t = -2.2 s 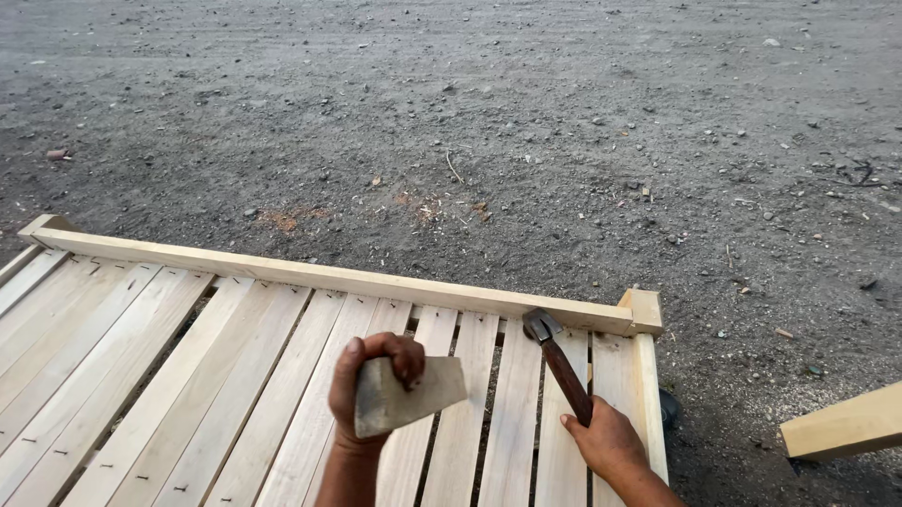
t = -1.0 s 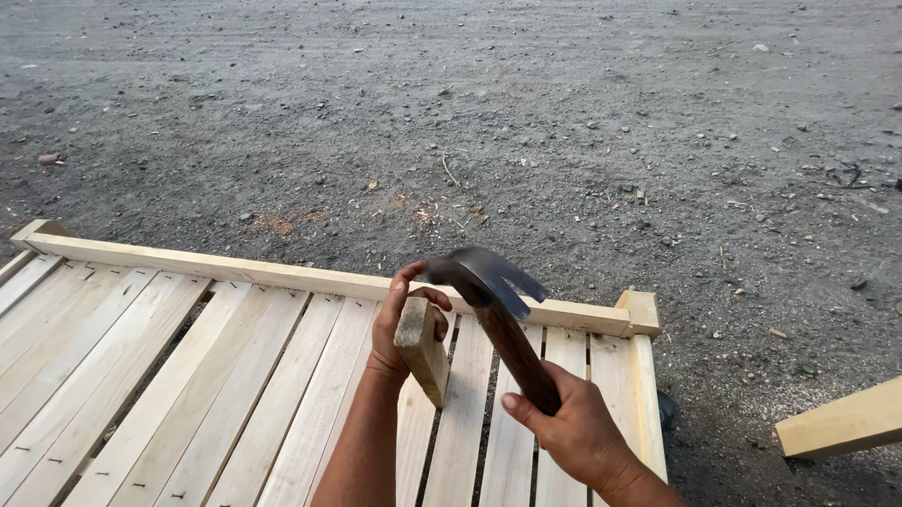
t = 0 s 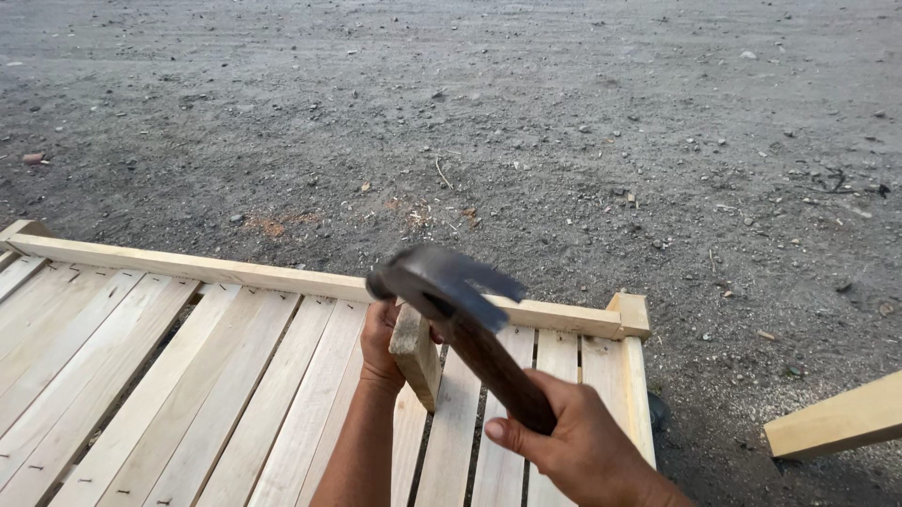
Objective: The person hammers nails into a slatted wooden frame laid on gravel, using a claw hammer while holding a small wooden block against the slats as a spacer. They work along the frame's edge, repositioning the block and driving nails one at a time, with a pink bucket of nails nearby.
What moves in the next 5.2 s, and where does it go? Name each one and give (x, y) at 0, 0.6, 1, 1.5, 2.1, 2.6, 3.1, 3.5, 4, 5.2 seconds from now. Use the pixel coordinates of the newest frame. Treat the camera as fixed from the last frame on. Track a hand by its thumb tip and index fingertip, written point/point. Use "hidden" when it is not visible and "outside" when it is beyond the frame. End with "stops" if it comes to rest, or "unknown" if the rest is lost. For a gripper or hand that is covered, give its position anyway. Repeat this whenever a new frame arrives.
claw hammer with wooden handle: (476, 345) (520, 310) (498, 344) (482, 366) (515, 376) (515, 425) (454, 486) (475, 449) (468, 444) (464, 416)
wedge-shaped wooden block: (416, 356) (419, 358) (420, 361) (424, 372) (427, 363) (431, 363) (435, 351) (436, 342) (438, 334) (445, 330)
left hand: (388, 270)/(427, 244) (386, 278)/(420, 252) (385, 275)/(421, 252) (396, 305)/(423, 297) (427, 315)/(446, 302) (448, 326)/(430, 289) (449, 299)/(450, 287) (450, 291)/(452, 280) (457, 272)/(459, 262) (466, 269)/(454, 251)
right hand: (487, 424)/(502, 421) (519, 398)/(545, 407) (514, 421)/(541, 422) (509, 443)/(530, 431) (526, 445)/(541, 440) (547, 484)/(553, 469) (512, 503)/(516, 496) (539, 454)/(527, 448) (532, 456)/(520, 450) (516, 430)/(510, 427)

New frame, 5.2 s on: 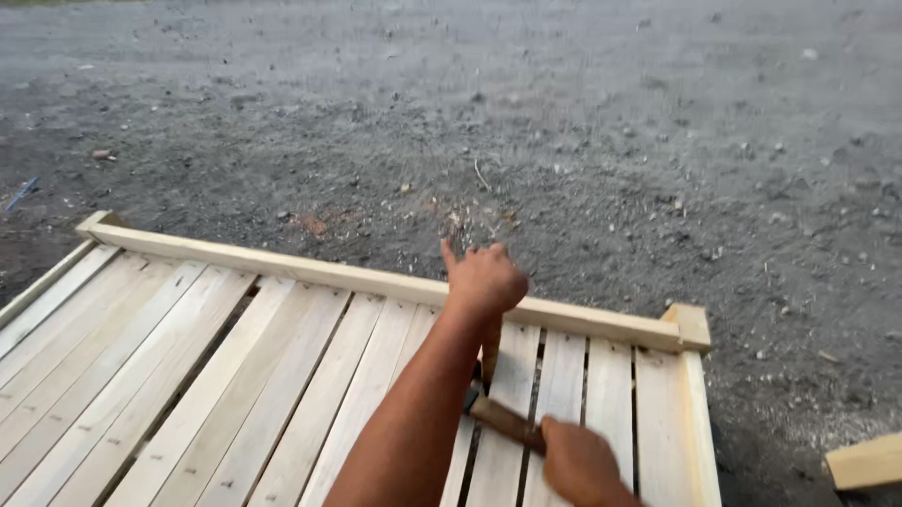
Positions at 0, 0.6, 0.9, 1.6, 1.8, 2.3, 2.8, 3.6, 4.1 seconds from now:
claw hammer with wooden handle: (505, 420) (507, 406) (499, 437) (500, 424) (479, 484) (503, 414) (518, 468) (572, 244) (581, 263)
wedge-shaped wooden block: (492, 332) (494, 331) (495, 335) (495, 328) (494, 325) (493, 326) (488, 320) (485, 310) (486, 313)
left hand: (516, 272)/(502, 253) (509, 271)/(506, 257) (516, 271)/(511, 252) (513, 275)/(512, 252) (518, 270)/(511, 242) (515, 276)/(507, 242) (517, 283)/(507, 258) (512, 313)/(501, 264) (514, 317)/(496, 260)
right hand: (558, 437)/(551, 433) (544, 435)/(536, 428) (539, 461)/(531, 453) (550, 461)/(544, 454) (520, 482)/(519, 484) (551, 450)/(539, 445) outside/(558, 493) (553, 336)/(570, 316) (578, 332)/(592, 333)

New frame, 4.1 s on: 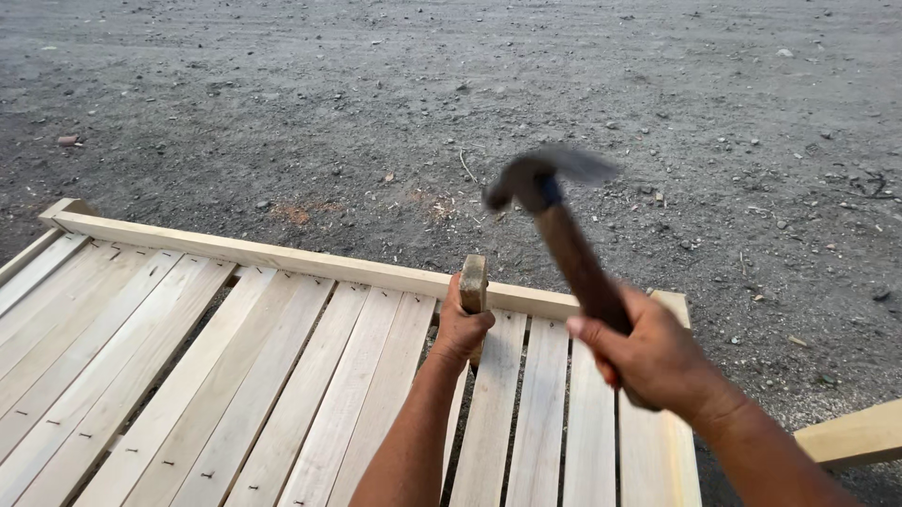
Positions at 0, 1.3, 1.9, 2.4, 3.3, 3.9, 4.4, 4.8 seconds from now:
claw hammer with wooden handle: (569, 251) (550, 404) (566, 366) (562, 349) (558, 356) (560, 346) stops
left hand: (502, 306)/(484, 249) (485, 373)/(453, 340) stops
right hand: (566, 319)/(580, 320) (566, 459)/(579, 453) (578, 404)/(591, 398) (586, 393)/(591, 384) (600, 394)/(595, 389) (594, 392)/(588, 381) (600, 390)/(597, 379) (587, 387)/(584, 372)

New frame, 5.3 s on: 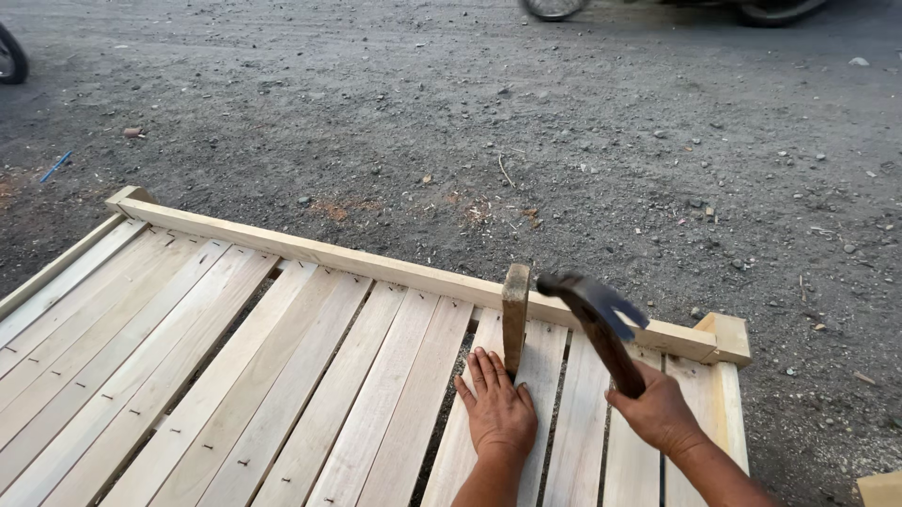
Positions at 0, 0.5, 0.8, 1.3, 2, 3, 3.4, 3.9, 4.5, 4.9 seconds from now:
claw hammer with wooden handle: (603, 335) (599, 332) (595, 361) (593, 360) (591, 353) (585, 360) (588, 361) (583, 367) stops
right hand: (607, 395)/(616, 388) (603, 399)/(612, 395) (607, 416)/(614, 410) (610, 415)/(615, 409) (601, 411)/(609, 402) (599, 416)/(610, 410) (602, 410)/(608, 404) (599, 427)/(603, 415) stops

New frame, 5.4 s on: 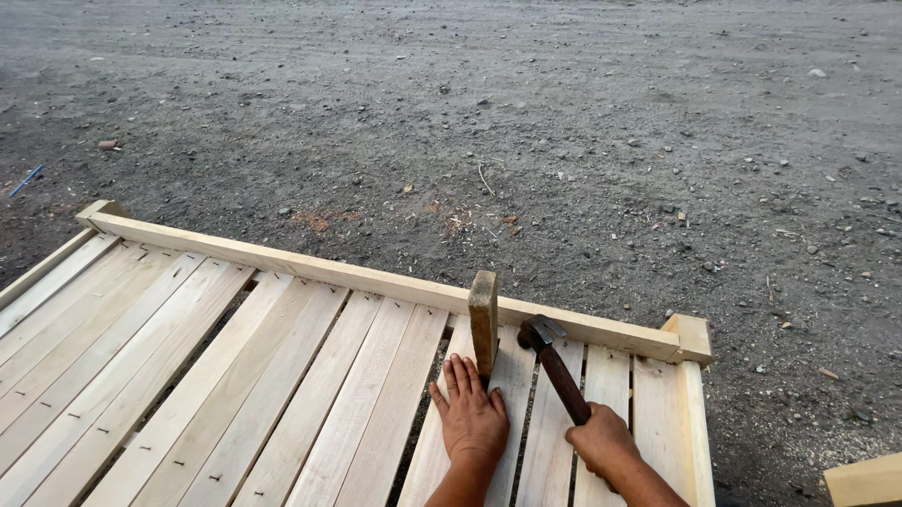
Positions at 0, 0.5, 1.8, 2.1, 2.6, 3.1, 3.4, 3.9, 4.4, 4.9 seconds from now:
wedge-shaped wooden block: (483, 323) (482, 313) (496, 318) (477, 361) (471, 386) (491, 306) (487, 397) (427, 355) (409, 355) (413, 346)
left hand: (494, 386)/(462, 353) (517, 297)/(481, 247) (519, 306)/(505, 268) (498, 360)/(492, 326) (490, 399)/(478, 346) (526, 294)/(504, 265) (500, 394)/(499, 339) (410, 352)/(407, 323) (417, 363)/(412, 309) (430, 331)/(421, 291)
right hand: (573, 435)/(579, 420) (571, 435)/(574, 426) (569, 435)/(572, 426) (571, 437)/(574, 428) (571, 436)/(578, 431) (567, 436)/(575, 430) (567, 434)/(575, 430) (565, 433)/(574, 425) (566, 438)/(576, 430) (568, 454)/(580, 446)

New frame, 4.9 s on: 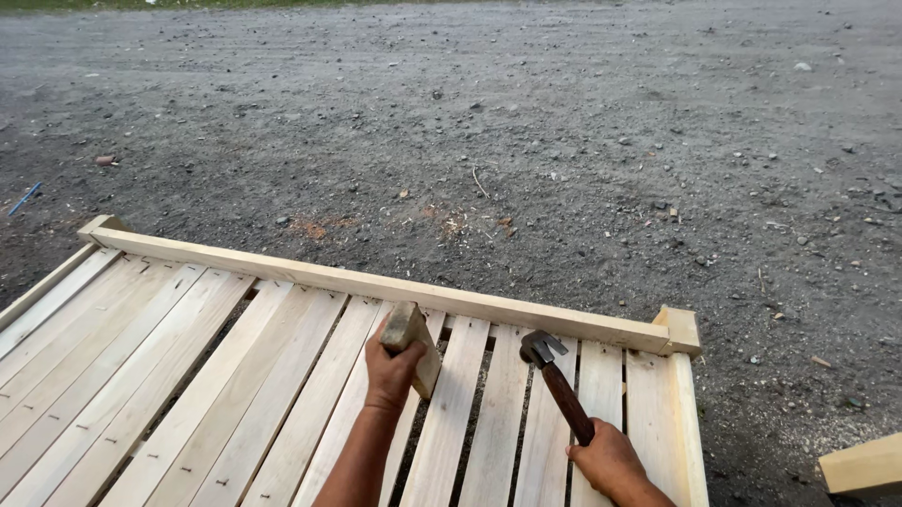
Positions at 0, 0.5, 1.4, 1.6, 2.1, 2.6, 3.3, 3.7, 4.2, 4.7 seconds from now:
claw hammer with wooden handle: (560, 389) (564, 390) (563, 391) (561, 391) (561, 387) (565, 394) (551, 402) (549, 405) (551, 405) (505, 399)
wedge-shaped wooden block: (413, 348) (347, 358) (343, 372) (343, 372) (343, 372) (342, 367) (359, 357) (373, 359) (357, 366) (363, 359)
left hand: (429, 332)/(419, 294) (420, 318)/(422, 276) (518, 422)/(433, 376) (518, 414)/(431, 373) (520, 411)/(434, 376) (458, 353)/(422, 324) (422, 335)/(386, 282) (367, 322)/(387, 307) (343, 328)/(365, 305) (378, 324)/(366, 308)
right hand: (568, 449)/(580, 440) (571, 446)/(582, 438) (573, 450)/(584, 443) (572, 450)/(581, 442) (572, 445)/(580, 442) (564, 453)/(579, 449) (555, 463)/(571, 458) (556, 471)/(573, 464) (557, 468)/(572, 459) (510, 466)/(528, 461)

